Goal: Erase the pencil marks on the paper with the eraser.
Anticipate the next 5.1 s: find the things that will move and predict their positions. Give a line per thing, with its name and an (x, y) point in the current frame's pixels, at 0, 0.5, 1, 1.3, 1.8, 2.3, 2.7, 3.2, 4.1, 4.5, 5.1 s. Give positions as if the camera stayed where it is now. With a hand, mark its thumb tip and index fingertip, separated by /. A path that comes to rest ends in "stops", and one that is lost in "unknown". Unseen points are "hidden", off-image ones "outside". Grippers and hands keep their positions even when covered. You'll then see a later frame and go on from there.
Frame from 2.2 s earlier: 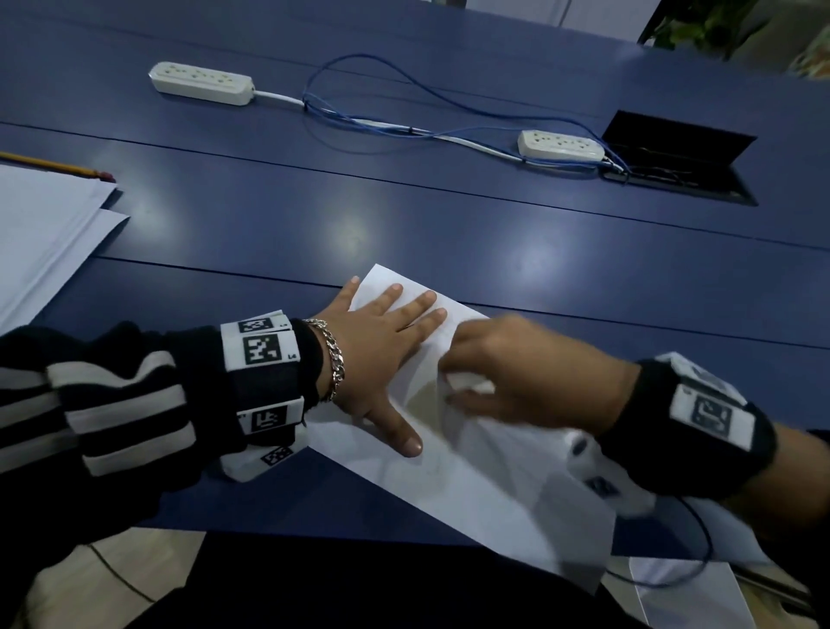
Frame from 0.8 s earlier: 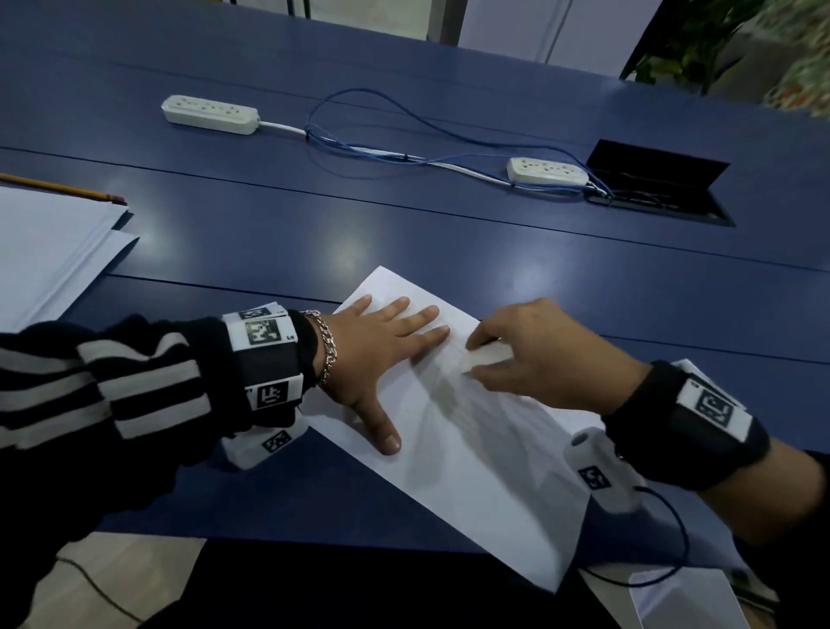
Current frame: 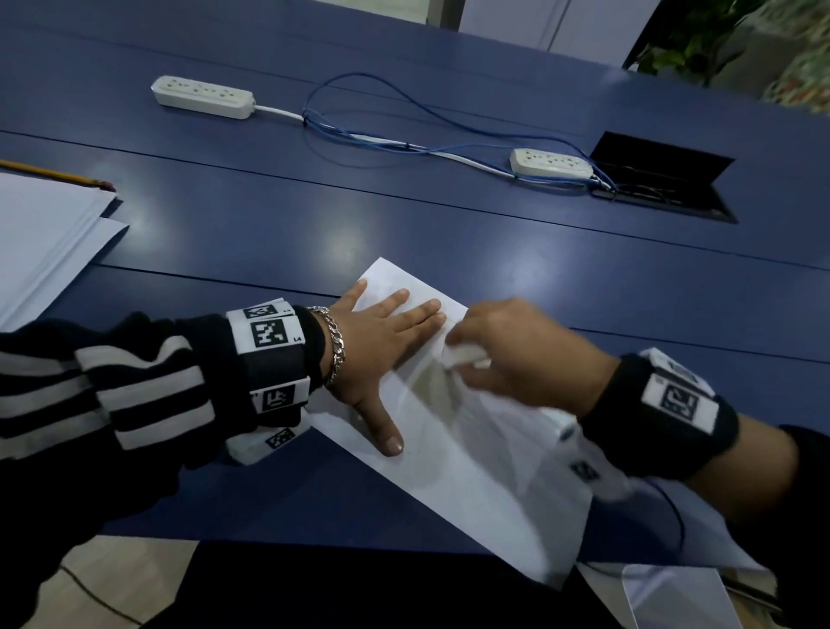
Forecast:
white sheet of paper with pencil marks: (459, 403) (459, 403) (454, 390) (453, 384) (452, 381) (450, 390) (458, 373) (439, 391) stops
white eraser: (464, 355) (453, 385) (496, 383) (449, 388) (448, 379) (457, 432) (543, 416) (494, 380) (445, 409) (477, 341) (447, 421)
left hand: (395, 453)/(439, 308) (395, 454)/(436, 309) (404, 416)/(443, 326) (393, 433)/(441, 321) (392, 436)/(436, 317) (387, 435)/(440, 324) (368, 342)/(427, 285) (399, 408)/(430, 313) (391, 460)/(424, 312) (404, 454)/(425, 316) (405, 466)/(428, 314)
right hand: (454, 375)/(453, 360) (449, 394)/(443, 382) (487, 399)/(479, 380) (447, 409)/(436, 386) (445, 393)/(439, 384) (453, 450)/(437, 426) (529, 433)/(517, 407) (481, 399)/(471, 376) (436, 432)/(436, 417) (466, 357)/(462, 337) (430, 446)/(432, 421)

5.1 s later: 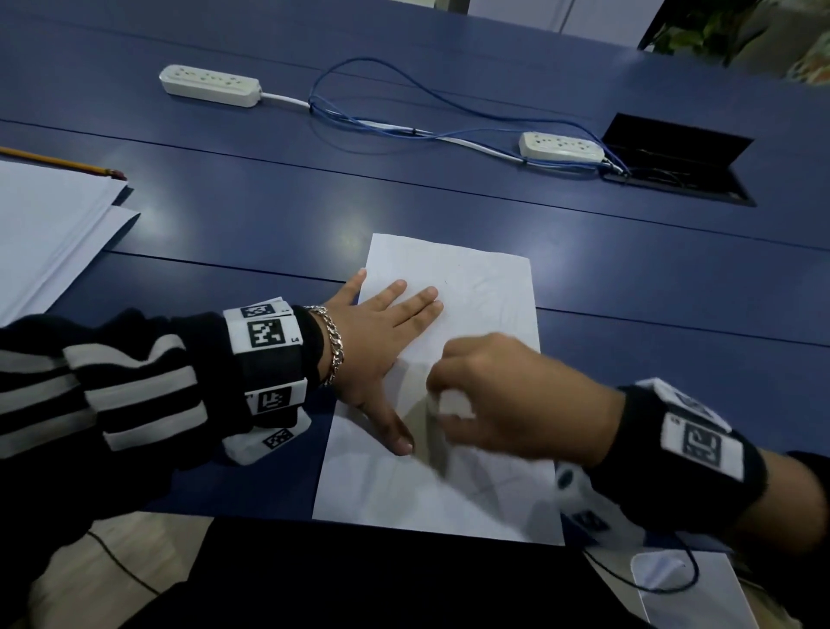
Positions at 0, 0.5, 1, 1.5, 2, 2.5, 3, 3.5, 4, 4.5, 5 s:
white eraser: (454, 403) (458, 402) (459, 364) (464, 416) (513, 346) (443, 358) (450, 385) (492, 305) (485, 290) (495, 336) (477, 325)
left hand: (411, 447)/(435, 299) (411, 450)/(434, 300) (413, 450)/(434, 298) (413, 451)/(436, 300) (380, 426)/(410, 289) (381, 431)/(424, 297) (382, 431)/(423, 296) (429, 381)/(456, 269) (428, 382)/(456, 266) (427, 384)/(457, 269) (409, 435)/(438, 292)
right hand: (437, 427)/(439, 404) (442, 426)/(444, 408) (457, 379)/(462, 364) (452, 440)/(450, 420) (500, 356)/(493, 338) (433, 372)/(434, 355) (438, 399)/(436, 384) (480, 319)/(476, 300) (479, 306)/(480, 291) (480, 350)/(473, 328) (465, 339)/(458, 314)

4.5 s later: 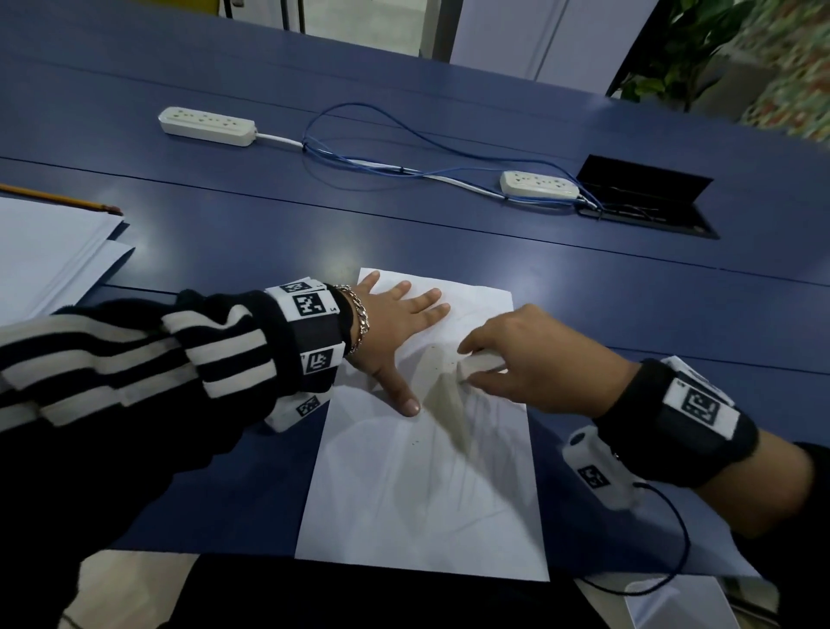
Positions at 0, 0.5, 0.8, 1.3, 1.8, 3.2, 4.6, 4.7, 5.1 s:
white sheet of paper with pencil marks: (431, 407) (431, 407) (431, 407) (431, 407) (431, 407) (424, 369) (433, 349) (431, 344) (429, 343)
white eraser: (481, 364) (464, 354) (457, 403) (461, 358) (445, 409) (428, 380) (473, 406) (472, 400) (432, 370)
left hand: (417, 413)/(444, 300) (400, 465)/(426, 322) (398, 469)/(425, 321) (398, 470)/(424, 320) (403, 466)/(423, 317) (350, 485)/(399, 336) (378, 438)/(412, 354) (377, 447)/(414, 355) (371, 466)/(406, 335)
right hand: (467, 378)/(460, 357) (452, 368)/(446, 344) (444, 424)/(443, 412) (449, 373)/(447, 358) (439, 422)/(445, 418) (417, 395)/(411, 366) (469, 421)/(455, 402) (471, 416)/(457, 397) (421, 386)/(417, 364)

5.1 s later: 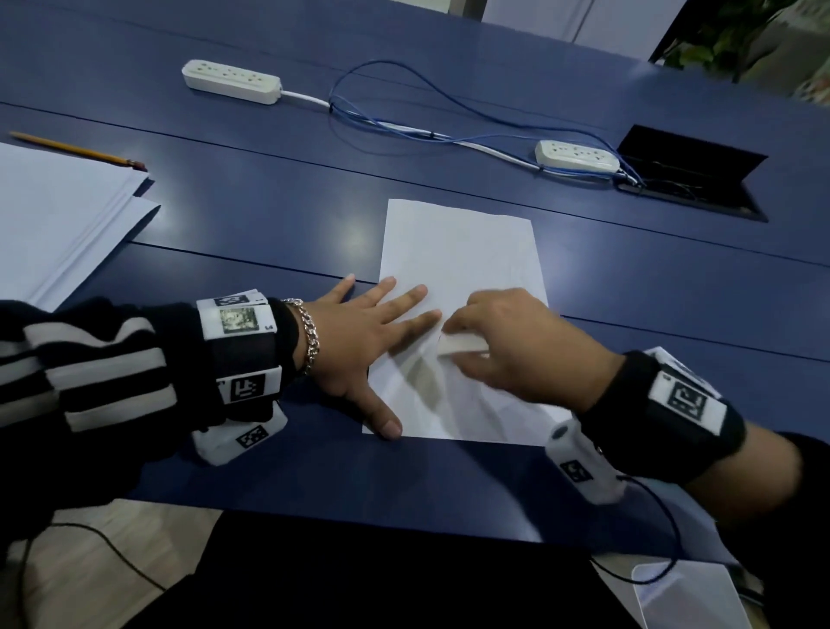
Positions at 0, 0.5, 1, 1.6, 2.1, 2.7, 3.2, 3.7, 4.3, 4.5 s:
white sheet of paper with pencil marks: (463, 313) (463, 313) (463, 313) (463, 313) (459, 368) (457, 371) (457, 371) (453, 318) stops
white eraser: (462, 344) (450, 382) (451, 381) (534, 339) (500, 350) (475, 364) (474, 406) (518, 396) (464, 396) (465, 351)
left hand: (397, 436)/(435, 307) (398, 434)/(433, 302) (398, 436)/(432, 301) (377, 441)/(429, 302) (416, 433)/(452, 307) (404, 445)/(451, 306) (403, 444)/(455, 307) (417, 410)/(450, 305) (414, 419)/(446, 296) (413, 419)/(443, 296)
right hand: (451, 359)/(446, 336) (446, 394)/(447, 388) (444, 393)/(441, 387) (522, 354)/(516, 329) (491, 364)/(478, 339) (479, 376)/(476, 366) (474, 415)/(459, 403) (516, 408)/(496, 387) (461, 418)/(447, 403) (466, 366)/(457, 351)

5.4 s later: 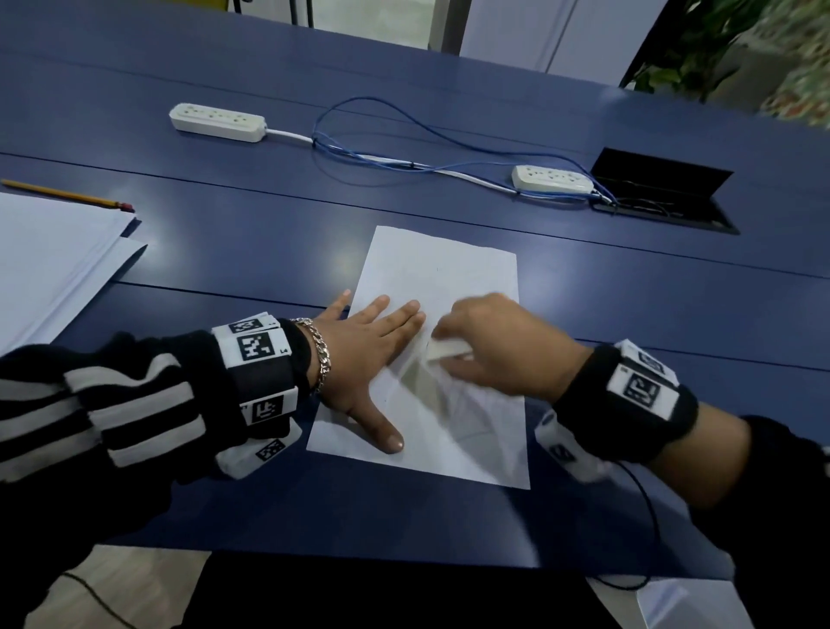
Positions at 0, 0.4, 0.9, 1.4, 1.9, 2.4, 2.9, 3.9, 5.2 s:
white sheet of paper with pencil marks: (434, 345) (434, 345) (434, 345) (427, 350) (411, 367) (455, 413) (440, 442) (433, 423) (433, 423)
white eraser: (447, 349) (453, 340) (455, 397) (500, 408) (469, 432) (559, 425) (417, 329) (354, 325) (376, 362)
left hand: (399, 449)/(419, 311) (398, 451)/(415, 310) (400, 448)/(415, 308) (411, 420)/(413, 301) (356, 313)/(375, 276) (371, 418)/(390, 345) (337, 404)/(334, 311) (337, 414)/(330, 300) (356, 440)/(335, 305)
right hand: (437, 365)/(443, 348) (447, 352)/(456, 340) (450, 411)/(445, 397) (486, 423)/(466, 392) (468, 442)/(447, 421) (557, 441)/(536, 424) (411, 348)/(400, 332) (351, 350)/(338, 338) (372, 386)/(359, 368)

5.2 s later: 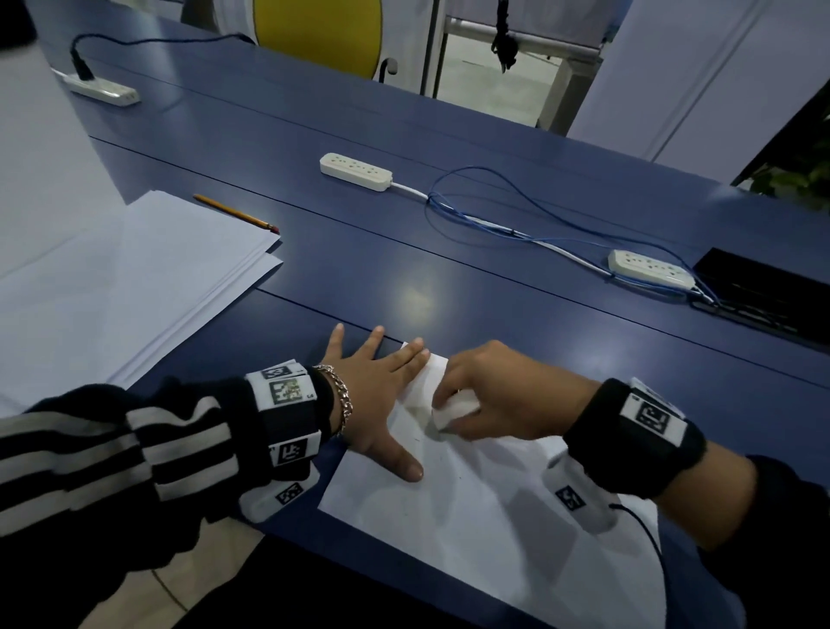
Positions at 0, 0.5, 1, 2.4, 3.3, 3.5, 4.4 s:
white eraser: (455, 409) (455, 377) (489, 388) (484, 366) (492, 380) (488, 402) (507, 378)
left hand: (423, 477)/(424, 347) (424, 478)/(424, 347) (418, 465)/(436, 341) (443, 449)/(460, 339) (447, 451)/(460, 340) (446, 452)/(461, 340) (444, 454)/(472, 352)
right hand: (448, 431)/(437, 410) (453, 395)/(440, 378) (482, 408)/(469, 387) (474, 386)/(465, 364) (483, 398)/(472, 379) (480, 416)/(466, 399) (500, 395)/(489, 374)

